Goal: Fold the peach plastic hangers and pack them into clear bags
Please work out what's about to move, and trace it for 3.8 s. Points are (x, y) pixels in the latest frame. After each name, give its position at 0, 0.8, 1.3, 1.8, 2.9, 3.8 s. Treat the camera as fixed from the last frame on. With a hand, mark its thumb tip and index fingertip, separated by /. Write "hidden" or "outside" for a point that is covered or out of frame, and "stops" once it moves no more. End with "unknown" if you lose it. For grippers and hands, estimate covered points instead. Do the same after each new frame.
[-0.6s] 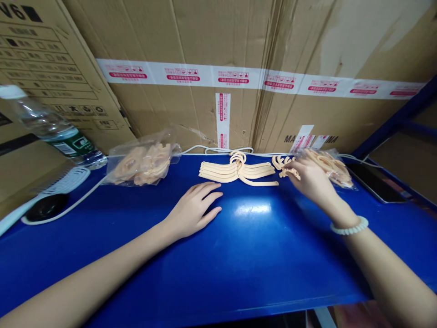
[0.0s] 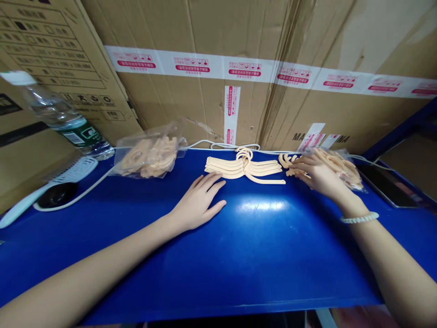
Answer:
peach plastic hanger: (244, 173) (245, 174) (242, 177) (242, 179) (232, 171) (232, 173)
peach hanger end piece: hidden hidden hidden (305, 167) (295, 155) (292, 170)
left hand: (224, 200)/(226, 184) (224, 200)/(230, 184) (219, 192)/(223, 184) (217, 188)/(221, 189) (210, 181)/(218, 179) (208, 182)/(216, 181)
right hand: (295, 171)/(288, 168) (294, 172)/(287, 172) (296, 165)/(291, 165) (307, 153)/(306, 155) (290, 164)/(292, 159) (278, 178)/(282, 179)

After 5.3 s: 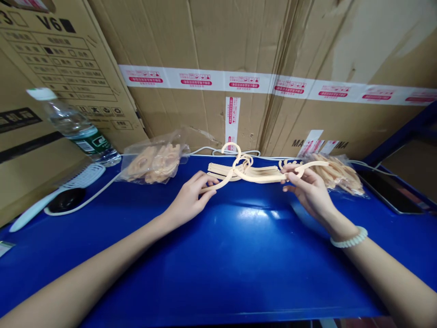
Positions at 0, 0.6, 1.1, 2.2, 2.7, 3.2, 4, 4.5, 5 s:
peach plastic hanger: (234, 169) (236, 200) stops
peach hanger end piece: (305, 168) (291, 207) (289, 203) stops
left hand: (214, 188)/(218, 185) (210, 201)/(211, 204) (209, 203)/(204, 205) (203, 181)/(204, 182) (203, 180)/(204, 181) (203, 182)/(205, 179) (202, 179)/(209, 173) (207, 180)/(212, 174) (209, 182)/(214, 178)
right hand: (288, 174)/(289, 171) (296, 204)/(296, 205) (293, 199)/(296, 201) (326, 171)/(318, 169) (321, 168)/(318, 168) (306, 174)/(301, 174) (307, 176)/(303, 175) (302, 178)/(301, 176) (294, 180)/(291, 177)

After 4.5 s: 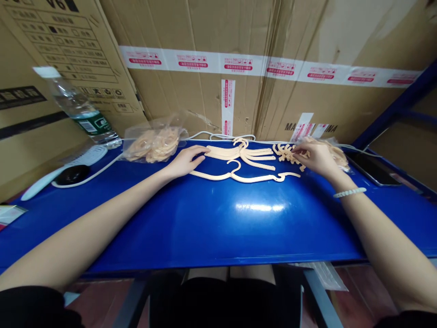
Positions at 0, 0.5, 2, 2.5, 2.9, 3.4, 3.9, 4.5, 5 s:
peach plastic hanger: (240, 155) (239, 156) (234, 144) (237, 151) (236, 150) (239, 149) (239, 147) (232, 174) (231, 174)
peach hanger end piece: hidden (287, 155) (287, 140) (290, 153) (288, 154) (290, 152) (294, 150) (294, 167) (284, 175)
left hand: (205, 156)/(211, 152) (207, 159)/(212, 157) (203, 155)/(203, 158) (202, 157)/(201, 160) (201, 157)/(201, 160) (203, 158)/(204, 163) (206, 164)/(211, 162) (190, 174)/(193, 177) (193, 176)/(192, 180)
right hand: (294, 154)/(293, 153) (287, 158)/(284, 156) (283, 149)/(288, 148) (277, 156)/(279, 160) (273, 160)/(277, 162) (273, 160)/(280, 160) (277, 155)/(282, 153) (291, 167)/(287, 165) (281, 180)/(285, 177)

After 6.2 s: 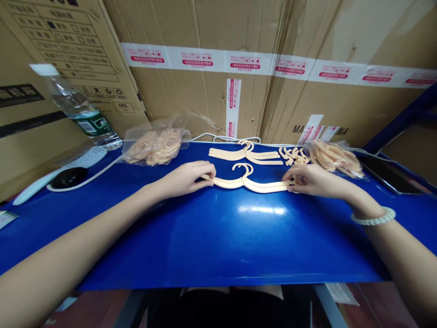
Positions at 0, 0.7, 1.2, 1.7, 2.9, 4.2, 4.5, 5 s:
left hand: (213, 182)/(212, 182) (215, 182)/(214, 184) (216, 180)/(220, 178) (216, 177)/(217, 176) (215, 182)/(211, 182) (209, 169)/(206, 168) (207, 166)/(205, 164) (211, 167)/(207, 167)
right hand: (288, 189)/(284, 186) (286, 192)/(291, 191) (286, 184)/(284, 181) (303, 164)/(302, 161) (297, 173)/(292, 170) (285, 168)/(278, 160) (284, 167)/(274, 158) (278, 164)/(274, 166)

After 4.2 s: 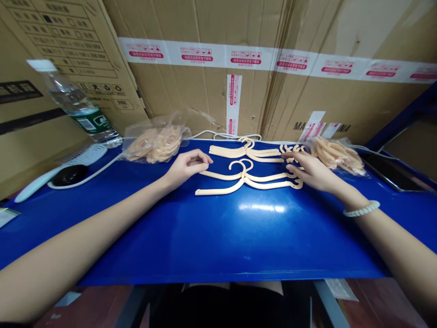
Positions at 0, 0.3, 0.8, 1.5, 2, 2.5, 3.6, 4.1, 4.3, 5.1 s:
peach plastic hanger: (247, 153) (247, 153) (246, 153) (257, 136) (238, 147) (237, 153) (236, 152) (237, 154) (237, 155) (241, 150)
peach hanger end piece: hidden hidden hidden hidden hidden (297, 159) (305, 140) (297, 157) (297, 158) (304, 154)
left hand: (210, 166)/(207, 165) (208, 163)/(206, 161) (211, 165)/(208, 164) (210, 160)/(213, 154) (216, 163)/(224, 160) (219, 167)/(224, 165) (217, 164)/(222, 162) (216, 165)/(223, 164) stops
right hand: (287, 165)/(279, 157) (285, 164)/(275, 156) (279, 161)/(275, 163) (287, 156)/(297, 157) (284, 164)/(289, 163) (296, 161)/(290, 159) (289, 155)/(290, 152) (282, 163)/(287, 165) (283, 164)/(286, 165) (284, 162)/(292, 164)

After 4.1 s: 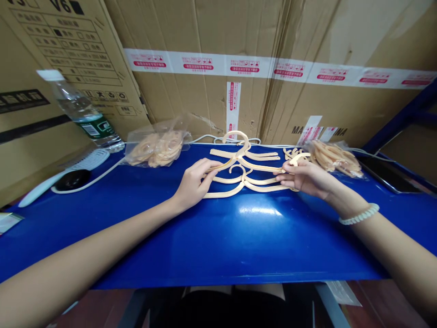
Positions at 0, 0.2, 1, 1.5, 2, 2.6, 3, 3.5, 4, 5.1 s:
peach plastic hanger: (237, 159) (237, 160) (240, 155) (241, 163) (243, 191) (242, 185) stops
peach hanger end piece: (295, 160) (295, 162) (301, 157) (312, 154) (301, 193) (297, 189) (296, 191) hidden hidden hidden
left hand: (217, 169)/(224, 168) (217, 170)/(224, 169) (219, 170)/(227, 169) (215, 172)/(215, 174) (208, 196)/(209, 203) (215, 189)/(216, 188) (219, 187)/(218, 186) (224, 186)/(229, 176) (220, 183)/(226, 175) (222, 185)/(229, 177)
right hand: (281, 167)/(285, 168) (281, 167)/(285, 168) (283, 166)/(290, 167) (310, 149)/(305, 151) (303, 190)/(306, 189) (296, 187)/(299, 186) (285, 187)/(285, 179) (273, 192)/(269, 182) (272, 188)/(268, 179) (279, 189)/(272, 175)

